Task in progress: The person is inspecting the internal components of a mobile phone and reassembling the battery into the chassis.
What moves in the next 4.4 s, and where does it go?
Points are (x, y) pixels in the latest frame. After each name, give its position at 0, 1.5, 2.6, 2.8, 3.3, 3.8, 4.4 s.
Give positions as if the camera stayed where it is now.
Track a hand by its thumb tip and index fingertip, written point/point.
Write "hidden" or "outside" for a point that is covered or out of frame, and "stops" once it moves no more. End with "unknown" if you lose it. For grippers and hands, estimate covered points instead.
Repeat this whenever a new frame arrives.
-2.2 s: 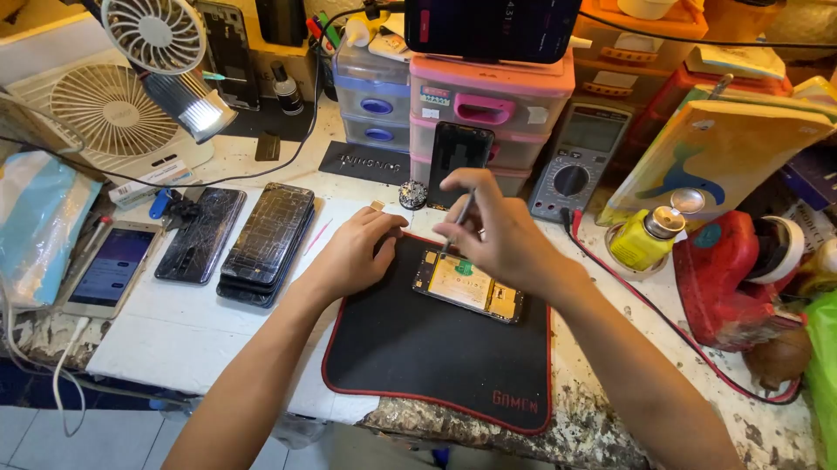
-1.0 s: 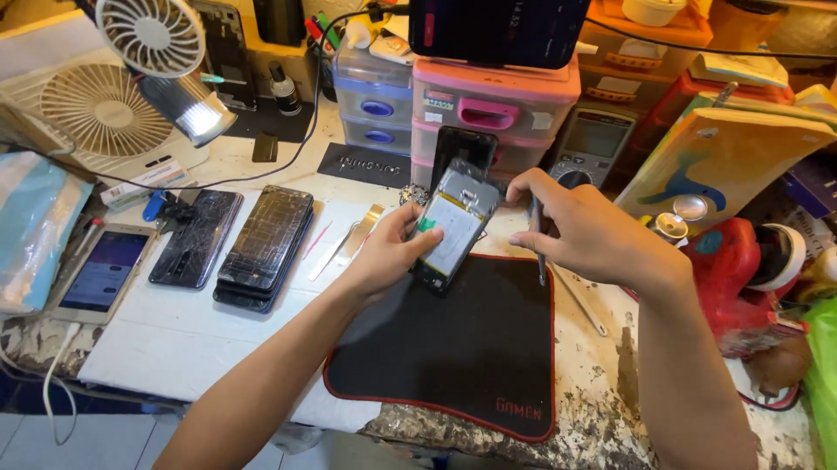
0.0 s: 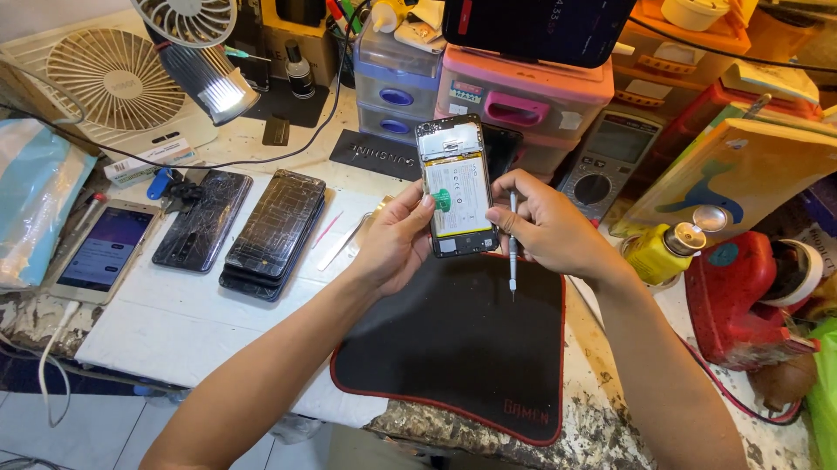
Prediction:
opened phone chassis with battery: (456, 187) (404, 176) (437, 202) (437, 202) (438, 202) (441, 204) (447, 201)
slim silver screwdriver: (513, 244) (484, 227) (474, 229) (473, 230) (473, 229) (479, 225) (503, 209)
left hand: (433, 200)/(445, 171) (364, 162)/(410, 148) (378, 176)/(436, 172) (376, 174)/(434, 172) (381, 175)/(432, 171) (421, 236)/(445, 174) (429, 253)/(450, 166)
right hand: (492, 213)/(487, 201) (475, 217)/(518, 202) (458, 223)/(496, 207) (458, 223)/(495, 208) (458, 224)/(493, 207) (466, 219)/(503, 202) (494, 197)/(538, 180)

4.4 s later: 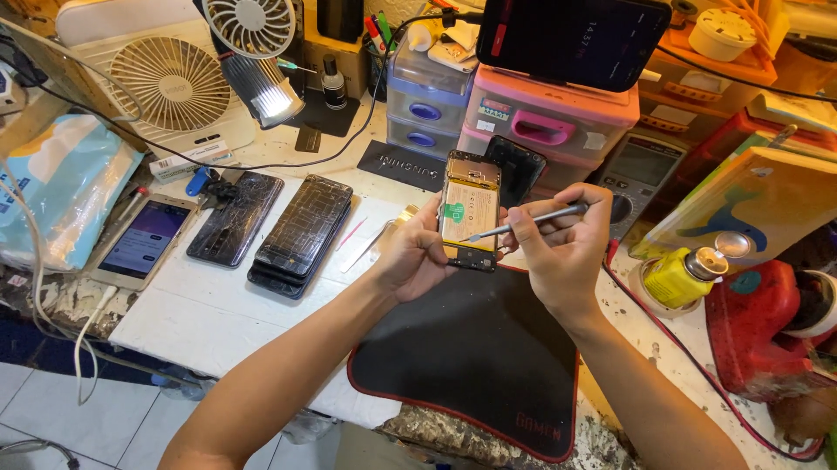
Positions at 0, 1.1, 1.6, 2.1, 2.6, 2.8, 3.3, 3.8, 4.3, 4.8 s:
slim silver screwdriver: (523, 222) (503, 253) (500, 259) (493, 256) (484, 259) (479, 261) (483, 263) hidden hidden hidden
left hand: (448, 261)/(472, 179) (433, 197)/(472, 184) (433, 198)/(469, 183) (432, 205)/(468, 190) (418, 198)/(457, 180) (412, 198)/(451, 182) (417, 199)/(456, 184) (418, 196)/(451, 179) (424, 201)/(442, 166) (428, 202)/(450, 164)
right hand: (515, 210)/(559, 196) (478, 253)/(514, 239) (467, 262)/(503, 250) (468, 266)/(498, 240) (454, 267)/(493, 251) (455, 263)/(483, 246) (461, 268)/(484, 256) (456, 271)/(478, 260) (446, 292)/(447, 288) (442, 298)/(435, 290)

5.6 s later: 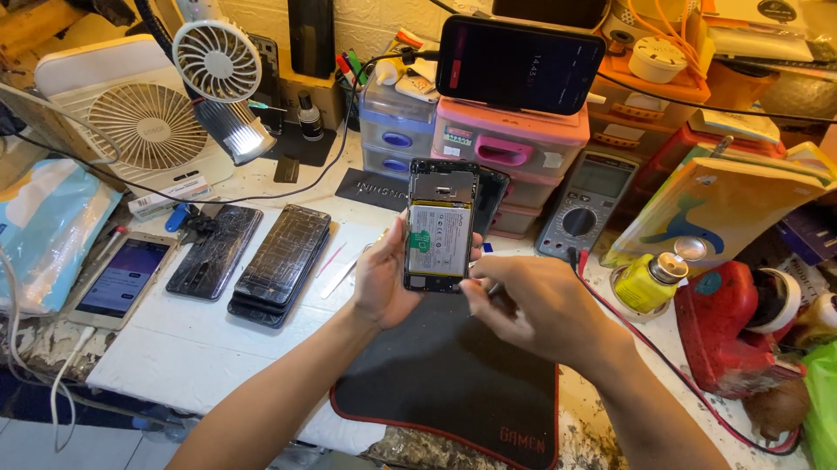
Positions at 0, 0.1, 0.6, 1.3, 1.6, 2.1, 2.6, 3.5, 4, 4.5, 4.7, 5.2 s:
opened phone chassis with battery: (439, 227) (440, 227) (444, 235) (439, 226) (435, 227) (438, 230) (431, 241) (436, 247) (436, 257) (432, 254) (418, 254) (394, 233)
slim silver screwdriver: (494, 287) hidden hidden hidden (541, 292) stops
left hand: (401, 221)/(434, 198) (404, 220)/(438, 201) (413, 223)/(445, 200) (408, 218)/(430, 192) (428, 231)/(433, 198) (434, 235)/(438, 209) (407, 215)/(431, 216) (416, 215)/(438, 223) (424, 226)/(441, 237) (416, 229)/(436, 234) (409, 231)/(413, 257) (379, 205)/(399, 219)
right hand: (470, 293)/(468, 271) (491, 265)/(487, 239) (522, 250)/(490, 196) (533, 289)/(525, 269) (469, 274)/(475, 296) (454, 276)/(468, 299) (445, 288)/(467, 311) (428, 272)/(433, 296) (440, 263)/(432, 292) (445, 268)/(428, 283) (435, 267)/(419, 283) (407, 243)/(389, 229)

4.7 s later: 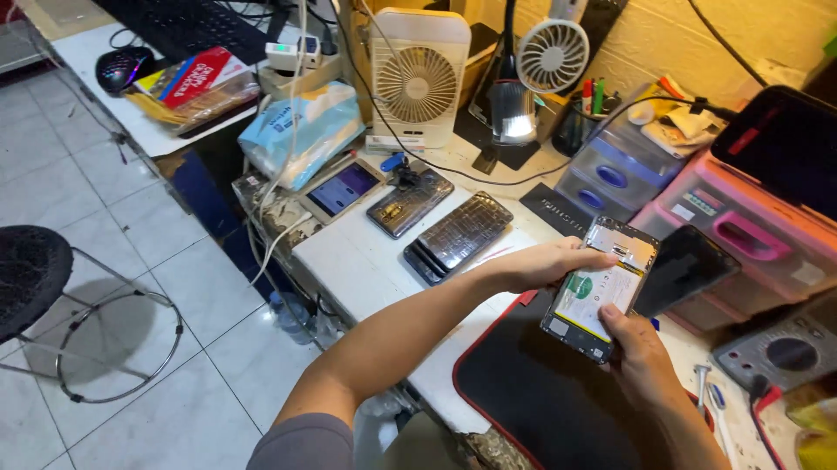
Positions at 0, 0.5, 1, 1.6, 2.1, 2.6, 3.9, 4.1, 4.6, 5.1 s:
opened phone chassis with battery: (599, 289) (584, 257) (575, 277) (578, 266) (624, 258) (623, 261) (666, 360) (676, 368) (722, 381) (724, 373)
black phone screen panel: (684, 269) (684, 269) (684, 269) (684, 269) (684, 269) (684, 269) (684, 269) (684, 269) (678, 290) (670, 318)
left hand: (615, 263)/(599, 288) (590, 226)/(596, 247) (591, 237)/(576, 267) (588, 229)/(588, 266) (600, 254)/(605, 232) (615, 265)/(638, 239) (643, 277)/(643, 275) (666, 274)/(639, 254) (654, 285)/(633, 289) (644, 307)/(648, 307)
right hand: (605, 309)/(574, 314) (596, 273)/(575, 252) (571, 297)/(554, 289) (585, 277)/(582, 340) (624, 279)/(614, 273) (577, 287)/(639, 248) (676, 370)/(678, 341) (688, 378)/(692, 348) (726, 396)/(733, 363) (726, 389)/(739, 357)

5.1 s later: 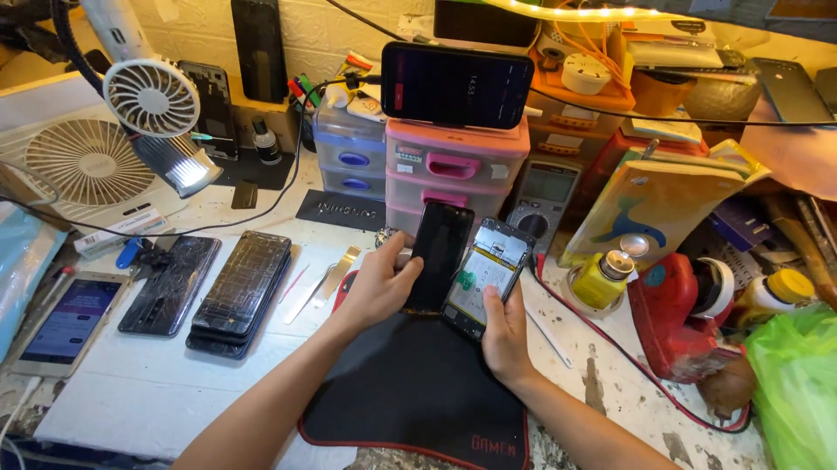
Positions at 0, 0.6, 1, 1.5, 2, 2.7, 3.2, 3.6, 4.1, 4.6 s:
opened phone chassis with battery: (487, 277) (481, 280) (480, 280) (473, 283) (471, 267) (428, 263) (438, 272) (413, 305) (417, 298) (421, 284)
black phone screen panel: (437, 257) (446, 261) (455, 261) (463, 279) (467, 267) (427, 262) (437, 272) (408, 306) (413, 299) (419, 285)
left hand: (415, 261)/(419, 257) (443, 270)/(452, 241) (461, 269)/(471, 250) (459, 277)/(460, 250) (459, 292)/(463, 258) (411, 241)/(436, 250) (416, 251)/(432, 252) (384, 261)/(399, 243) (387, 237)/(396, 239) (392, 224)/(400, 231)
right hand: (492, 288)/(490, 258) (484, 285)/(483, 260) (486, 282)/(475, 263) (477, 291)/(454, 272) (461, 295)/(457, 267) (477, 296)/(458, 307) (445, 325)/(463, 353) (440, 344)/(469, 362) (443, 330)/(463, 342) (443, 323)/(469, 350)

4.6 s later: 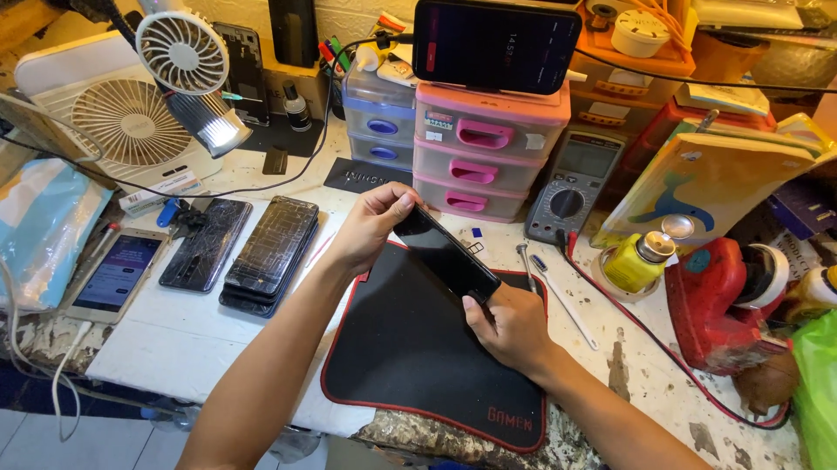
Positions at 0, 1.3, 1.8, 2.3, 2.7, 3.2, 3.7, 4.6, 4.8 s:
opened phone chassis with battery: (446, 256) (455, 238) (464, 241) (442, 252) (450, 245) (469, 227) (483, 236) (488, 257) (490, 266)
black phone screen panel: (443, 257) (454, 238) (463, 241) (441, 252) (449, 248) (467, 233) (482, 241) (487, 261) (490, 268)
left hand: (418, 193)/(427, 201) (426, 218)/(434, 223) (434, 226)/(449, 217) (399, 191)/(419, 197) (412, 206)/(426, 195) (420, 205)/(435, 201) (438, 217)/(450, 216) (463, 247)/(479, 245) (469, 257)/(485, 244)
right hand: (466, 296)/(491, 325) (456, 292)/(460, 317) (452, 299)/(456, 325) (444, 313)/(451, 335) (479, 287)/(492, 317) (516, 248)/(505, 237) (541, 243)/(522, 237) (518, 257)/(509, 250) (512, 263)/(504, 258)

